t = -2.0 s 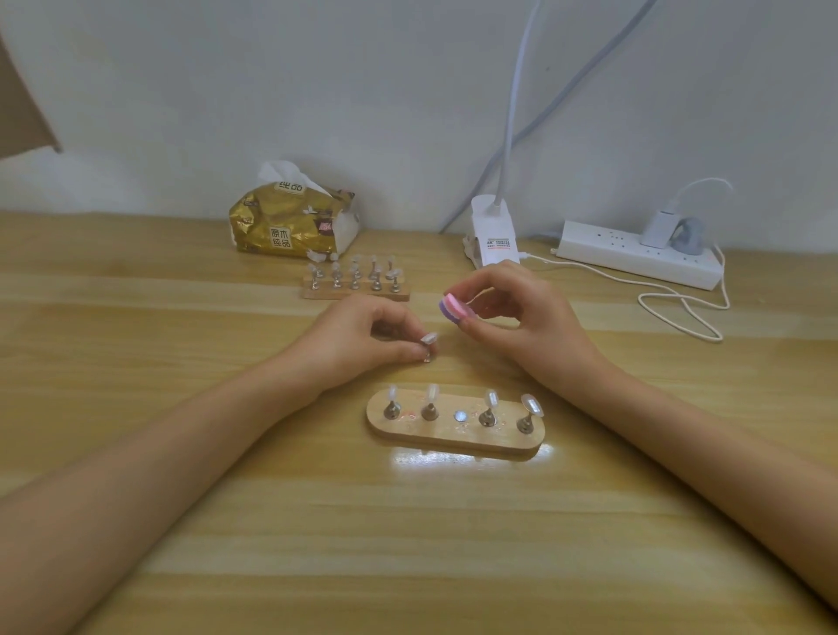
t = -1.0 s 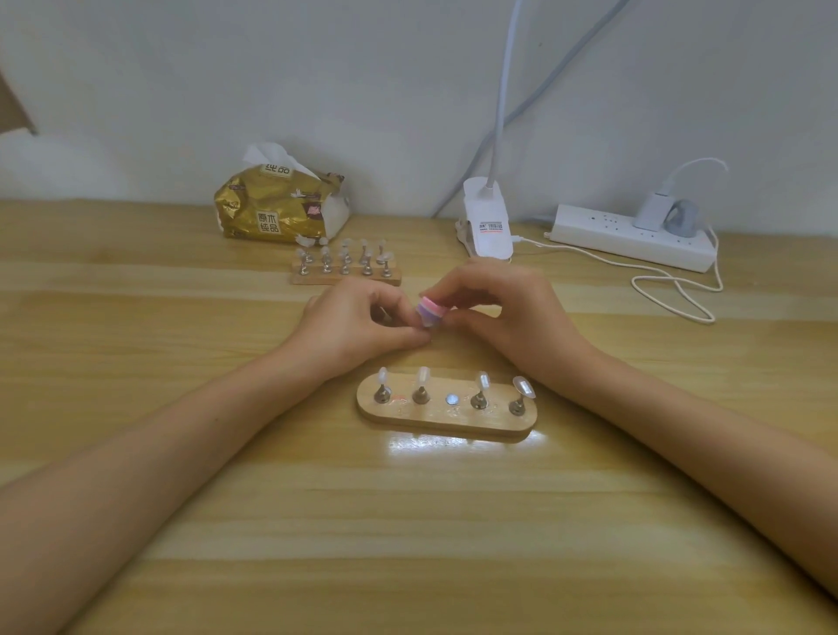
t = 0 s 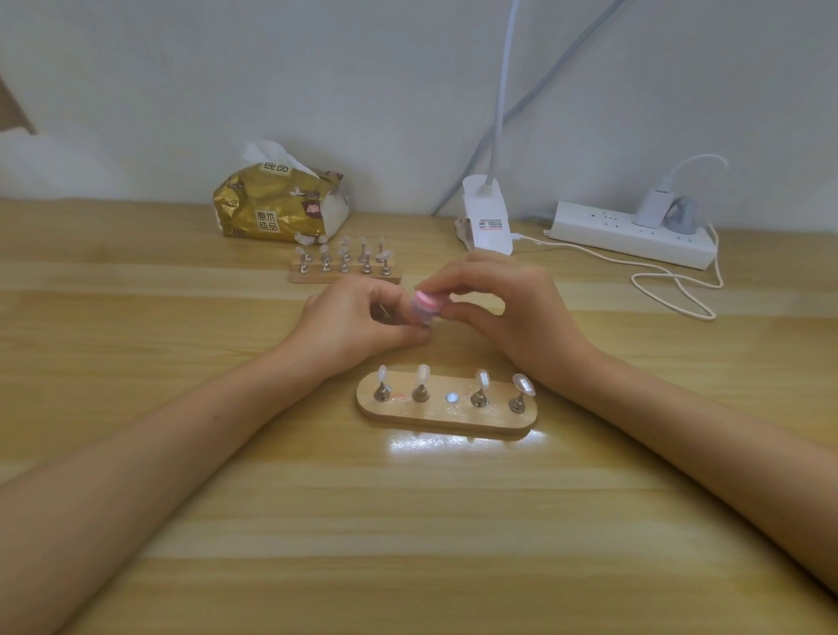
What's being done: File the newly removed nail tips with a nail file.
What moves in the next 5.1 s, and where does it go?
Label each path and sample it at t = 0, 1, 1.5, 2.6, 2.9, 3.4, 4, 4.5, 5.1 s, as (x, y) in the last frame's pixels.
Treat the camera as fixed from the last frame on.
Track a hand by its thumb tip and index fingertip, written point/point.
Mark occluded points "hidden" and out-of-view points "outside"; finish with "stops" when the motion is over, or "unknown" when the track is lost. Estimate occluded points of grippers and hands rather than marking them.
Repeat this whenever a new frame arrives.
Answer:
right hand: (439, 309)/(426, 295) (447, 302)/(434, 288) (442, 309)/(434, 292) (442, 320)/(445, 299) (445, 319)/(443, 303) (441, 316)/(442, 302) (443, 316)/(439, 300) (441, 316)/(437, 301) (444, 314)/(444, 302)

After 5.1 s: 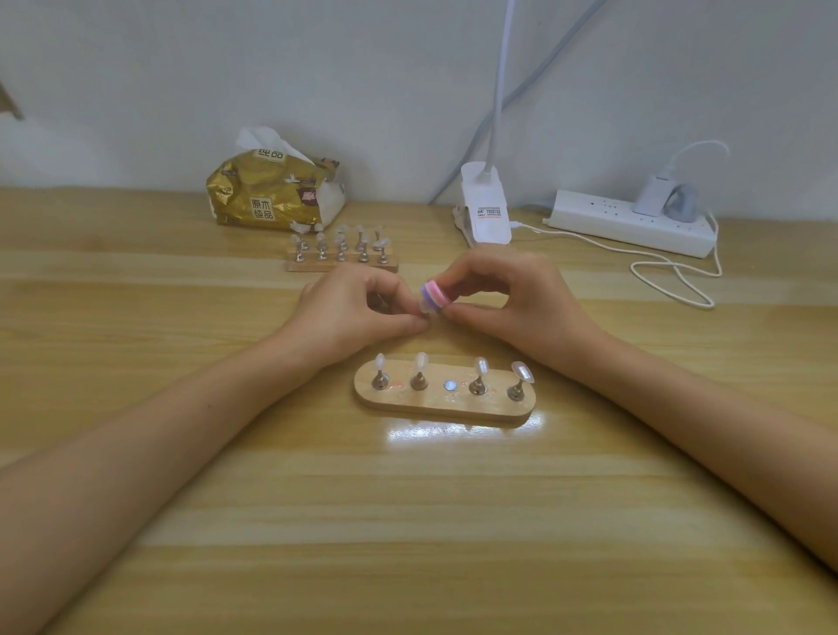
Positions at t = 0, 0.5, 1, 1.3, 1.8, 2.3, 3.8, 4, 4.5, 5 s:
pink and purple nail buffer block: (435, 295) (450, 272) (437, 289) (441, 290) (438, 292) (431, 295) (455, 285) stops
clear nail tip on metal peg: (427, 312) (423, 314) (422, 319) (424, 313) (424, 314) (423, 312) (424, 296) (458, 376) (450, 377) (448, 382)
left hand: (432, 325)/(426, 317) (441, 329)/(425, 314) (430, 329)/(426, 318) (432, 327)/(417, 321) (432, 327)/(417, 323) (430, 327)/(414, 320) (452, 317)/(418, 307) (471, 386)/(457, 374) (454, 390)/(453, 376) (491, 390)/(484, 386)
right hand: (442, 302)/(442, 291) (450, 290)/(447, 263) (435, 292)/(433, 273) (437, 296)/(450, 285) (434, 297)/(447, 290) (431, 298)/(441, 291) (457, 304)/(458, 278) stops

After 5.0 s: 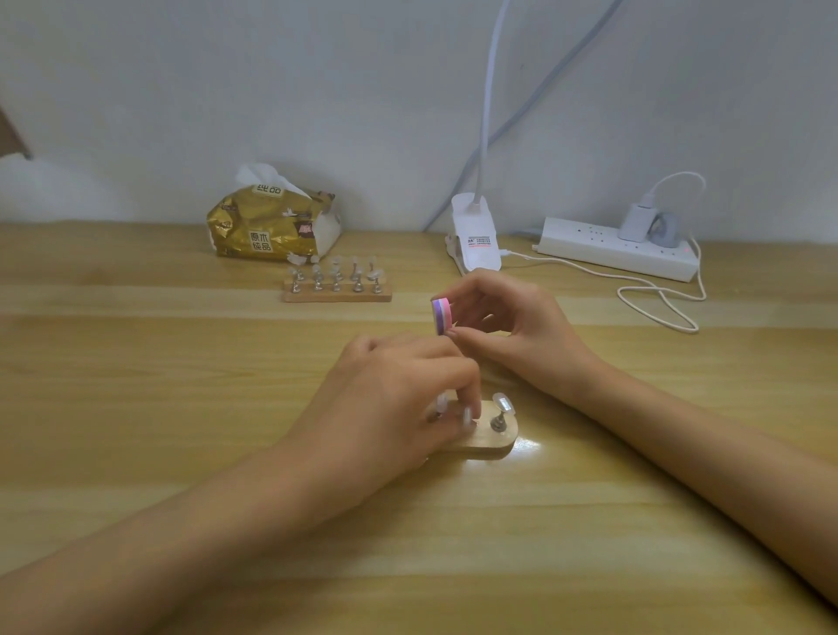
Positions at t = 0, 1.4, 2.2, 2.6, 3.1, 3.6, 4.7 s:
pink and purple nail buffer block: (443, 316) (427, 321) (429, 331) (427, 331) (431, 322) (424, 331) (424, 336)
clear nail tip on metal peg: (467, 418) (422, 348) (421, 349) (422, 350) (422, 348) (422, 352) hidden
left hand: (480, 419)/(473, 416) (416, 357)/(412, 352) stops
right hand: (446, 334)/(443, 310) (427, 325)/(427, 319) (431, 334)/(429, 323) (426, 335)/(429, 329) (430, 336)/(430, 322) (425, 335)/(430, 327) (426, 338)/(431, 334)

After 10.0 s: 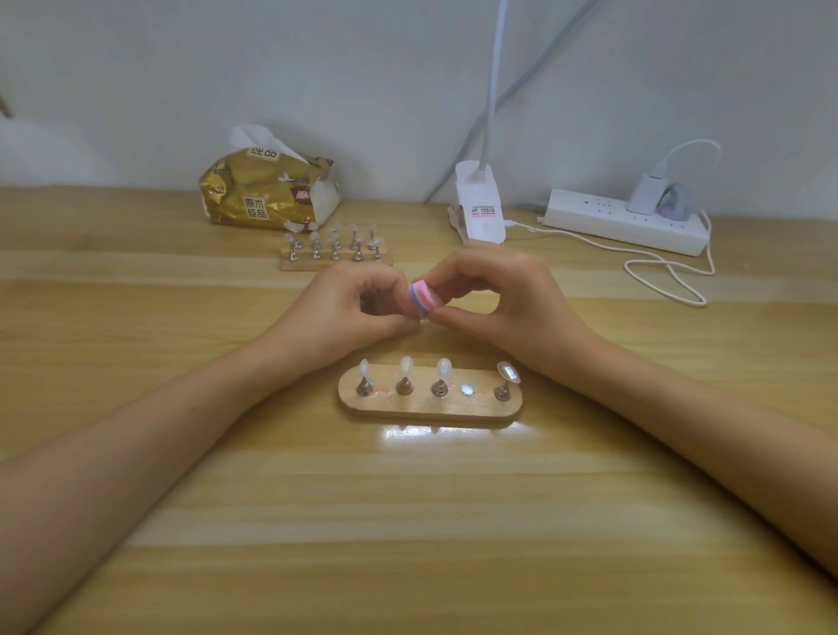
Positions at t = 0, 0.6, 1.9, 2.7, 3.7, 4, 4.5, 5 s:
pink and purple nail buffer block: (423, 296) (426, 295) (424, 301) (437, 299) (442, 290) (442, 285) (418, 299) (428, 299)
clear nail tip on metal peg: (423, 319) (424, 319) (423, 319) (423, 318) (406, 316) (409, 319) (418, 319) (422, 317)
right hand: (430, 303)/(432, 297) (430, 300)/(430, 293) (434, 305)/(431, 297) (438, 304)/(438, 296) (449, 307)/(442, 284) (448, 302)/(438, 273) (430, 312)/(417, 292) (437, 310)/(429, 291)

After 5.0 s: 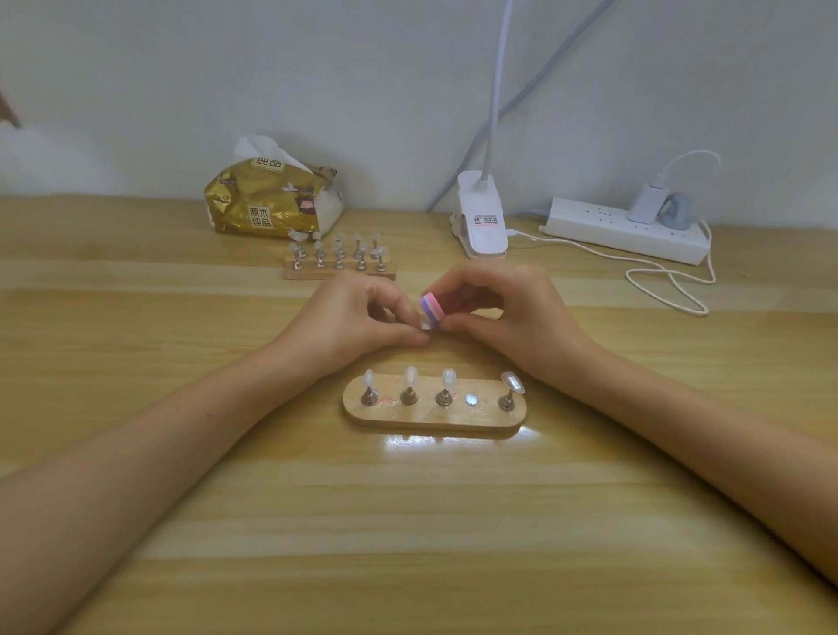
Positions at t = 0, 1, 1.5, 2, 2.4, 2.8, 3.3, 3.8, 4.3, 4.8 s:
pink and purple nail buffer block: (431, 309) (422, 310) (426, 310) (431, 312) (429, 310) (434, 318) (449, 296) (436, 309) (427, 301) (432, 308)
right hand: (440, 319)/(432, 300) (431, 315)/(432, 302) (435, 315)/(438, 305) (431, 319)/(438, 311) (430, 315)/(440, 308) (436, 324)/(445, 314) (448, 312)/(452, 289) (436, 318)/(449, 302) (438, 313)/(436, 297) (446, 321)/(437, 302)

